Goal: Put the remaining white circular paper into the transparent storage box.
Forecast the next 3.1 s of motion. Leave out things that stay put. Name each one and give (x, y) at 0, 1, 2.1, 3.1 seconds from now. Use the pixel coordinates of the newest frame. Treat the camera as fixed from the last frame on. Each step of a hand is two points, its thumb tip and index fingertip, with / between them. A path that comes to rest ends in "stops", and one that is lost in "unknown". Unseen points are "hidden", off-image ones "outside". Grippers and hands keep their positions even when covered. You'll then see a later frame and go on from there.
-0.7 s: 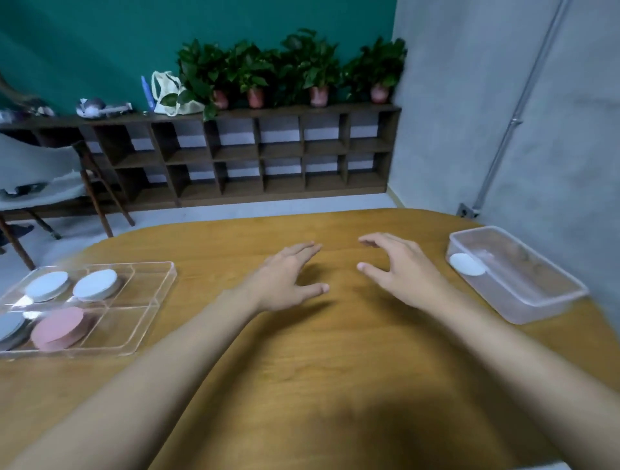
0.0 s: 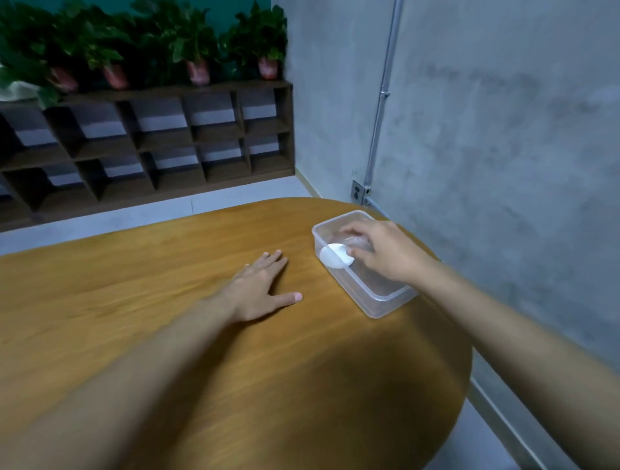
white circular paper: (335, 256) (347, 246) (113, 278) outside
white circular paper: hidden hidden (100, 306) outside
left hand: (300, 295)/(285, 254) (304, 296)/(289, 250) (108, 285)/(98, 289) outside
right hand: (350, 251)/(341, 232) (344, 248)/(347, 239) (131, 256)/(125, 249) outside

